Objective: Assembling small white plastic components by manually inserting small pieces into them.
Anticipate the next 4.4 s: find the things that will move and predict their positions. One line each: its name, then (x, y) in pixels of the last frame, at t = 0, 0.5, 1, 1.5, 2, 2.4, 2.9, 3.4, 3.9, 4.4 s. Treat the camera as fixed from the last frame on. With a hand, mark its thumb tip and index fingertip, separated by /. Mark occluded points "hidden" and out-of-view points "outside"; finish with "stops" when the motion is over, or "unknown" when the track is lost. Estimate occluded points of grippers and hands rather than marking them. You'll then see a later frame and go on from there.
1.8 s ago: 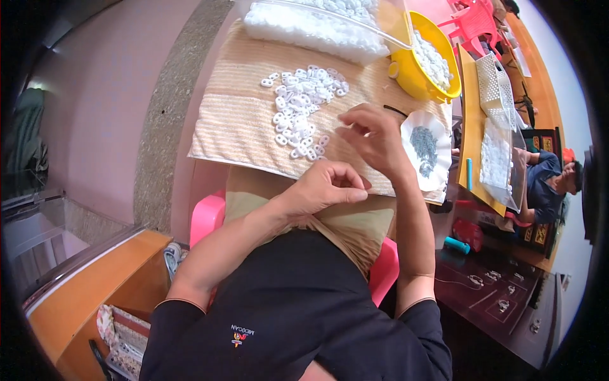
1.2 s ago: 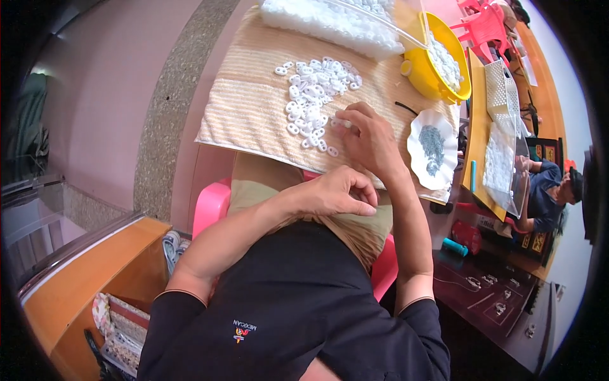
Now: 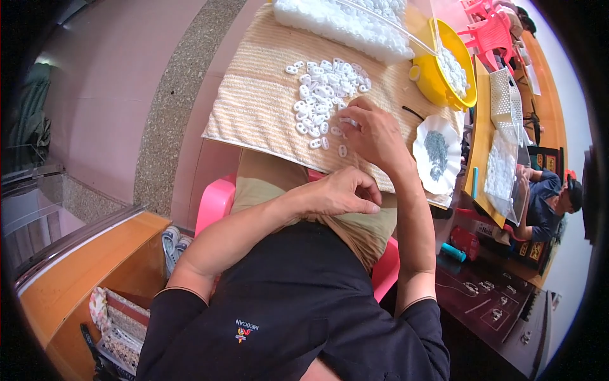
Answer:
small white plastic insert: hidden hidden hidden hidden hidden hidden (349, 113) (372, 148) (372, 154) (370, 156)
left hand: (375, 211)/(374, 205) (376, 208)/(376, 202) (376, 207)/(375, 202) (378, 205)/(377, 198) (379, 204)/(377, 198) (378, 204)/(375, 199) (379, 189)/(379, 188) (364, 147)/(370, 153) (366, 154)/(368, 152) (362, 153)/(365, 150)
right hand: (346, 127)/(343, 118) (328, 128)/(321, 120) (329, 128)/(320, 118) (319, 125)/(320, 115) (327, 125)/(322, 119) (332, 126)/(331, 123) (355, 119)/(354, 112) (376, 147)/(375, 146) (375, 156)/(372, 150) (379, 159)/(378, 150)

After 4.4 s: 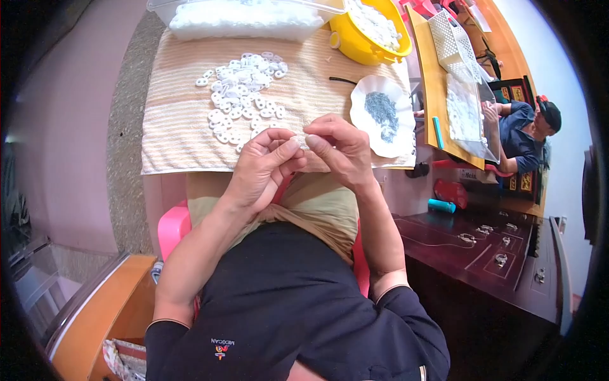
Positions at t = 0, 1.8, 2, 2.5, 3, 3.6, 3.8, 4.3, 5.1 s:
left hand: (290, 142)/(293, 137) (294, 147)/(294, 142) (296, 148)/(297, 143) (294, 149)/(297, 140) (296, 148)/(300, 141) (297, 149)/(299, 142) (298, 151)/(300, 143) (300, 152)/(302, 147) (298, 149)/(301, 142)
right hand: (311, 141)/(308, 132) (379, 126)/(377, 119) (364, 126)/(363, 121) (318, 143)/(313, 138) (313, 148)/(309, 144) (313, 149)/(309, 145) (312, 149)/(309, 146) (310, 154)/(308, 151) (313, 152)/(308, 143)

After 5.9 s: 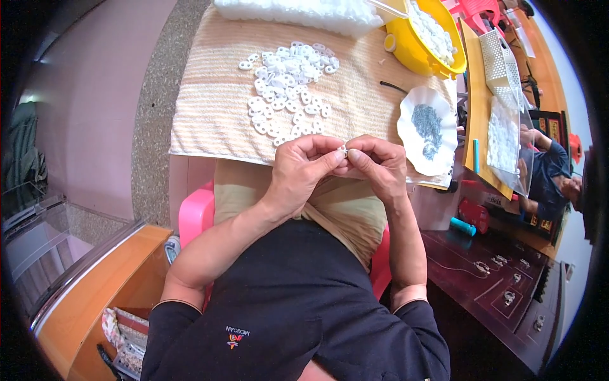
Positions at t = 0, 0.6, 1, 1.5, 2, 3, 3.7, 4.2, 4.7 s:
small white plastic insert: (344, 150) (344, 150) (344, 146) (319, 125) (318, 124) (319, 124) (322, 126) stops
white oval two-hole plastic shell: (325, 110) (325, 110) (325, 110) (326, 113) (326, 113) hidden (346, 127) stops
left hand: (340, 153)/(342, 145) (339, 152)/(342, 144) (337, 148)/(340, 141) (312, 129)/(313, 119) (311, 127)/(311, 118) (313, 130)/(314, 120) (317, 131)/(317, 123) stops
right hand: (351, 152)/(346, 150) (354, 151)/(347, 150) (359, 148)/(353, 141) (331, 116)/(334, 111) (333, 118)/(332, 109) (359, 135)/(346, 121) (351, 130)/(349, 122) (348, 133)/(346, 127) (351, 137)/(347, 124)

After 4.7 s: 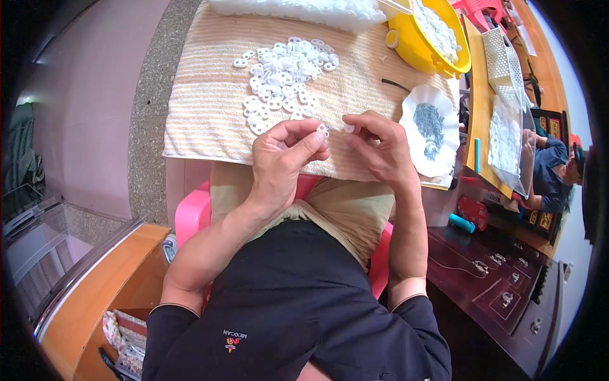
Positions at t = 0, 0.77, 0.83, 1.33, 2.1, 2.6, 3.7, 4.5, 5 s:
small white plastic insert: (323, 130) (327, 133) (327, 133) (328, 136) (330, 137) (332, 139) (332, 141) (338, 142) (338, 149)
white oval two-hole plastic shell: (348, 128) (346, 131) (346, 131) (346, 131) (344, 133) (343, 134) (340, 139) (345, 141) (343, 150)
left hand: (317, 135)/(317, 124) (321, 138)/(321, 127) (321, 138)/(321, 127) (325, 139)/(325, 130) (325, 139)/(328, 134) (327, 138)/(330, 134) (329, 142)/(331, 136) (330, 143)/(331, 137) (332, 151)/(328, 151)
right hand: (351, 137)/(348, 123) (345, 140)/(341, 122) (344, 141)/(340, 121) (347, 140)/(342, 121) (346, 144)/(341, 122) (345, 144)/(340, 124) (342, 149)/(336, 128) (347, 151)/(341, 129) (344, 161)/(338, 139)

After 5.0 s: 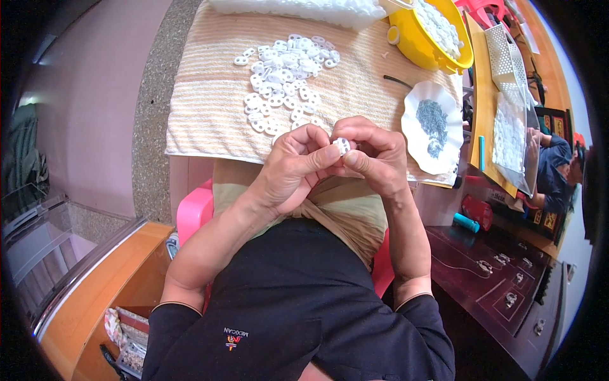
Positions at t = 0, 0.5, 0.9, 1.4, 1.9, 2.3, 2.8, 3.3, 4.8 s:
left hand: (332, 147)/(328, 147) (334, 149)/(330, 150) (333, 149)/(334, 148) (331, 145)/(334, 144) (341, 152)/(342, 150) (353, 163)/(350, 160) (355, 167)/(352, 162) (360, 189)/(354, 184) (357, 186)/(352, 180)
right hand: (344, 158)/(338, 136) (341, 163)/(336, 137) (345, 164)/(342, 135) (345, 162)/(343, 136) (456, 47)/(462, 40) (341, 104)/(341, 91) (322, 108)/(324, 93) (321, 132)/(319, 110) (314, 102)/(308, 94)

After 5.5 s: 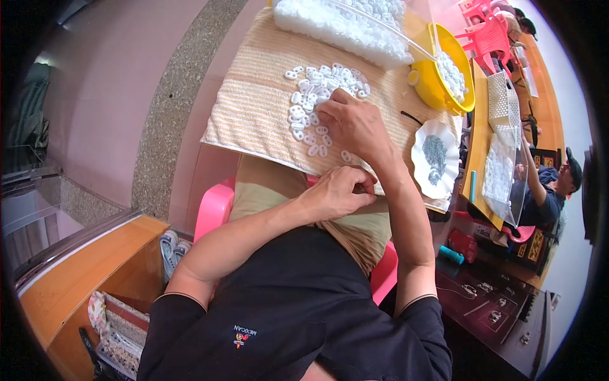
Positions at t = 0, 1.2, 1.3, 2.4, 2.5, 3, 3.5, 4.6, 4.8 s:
small white plastic insert: hidden (362, 154) (361, 156) (368, 166) (368, 166) (367, 166) hidden (368, 166) (371, 167)
tiny metal spring: hidden hidden hidden hidden hidden hidden hidden (413, 159) (389, 158)
left hand: (372, 198)/(369, 191) (356, 153)/(361, 154) (356, 153)/(361, 154) (362, 166)/(362, 160) stops
right hand: (329, 119)/(325, 115) (366, 161)/(366, 151) (366, 162)/(366, 152) (433, 164)/(435, 156) (432, 163)/(433, 155) (426, 164)/(427, 159) (425, 166)/(427, 163) (414, 164)/(415, 159) (391, 163)/(390, 159)

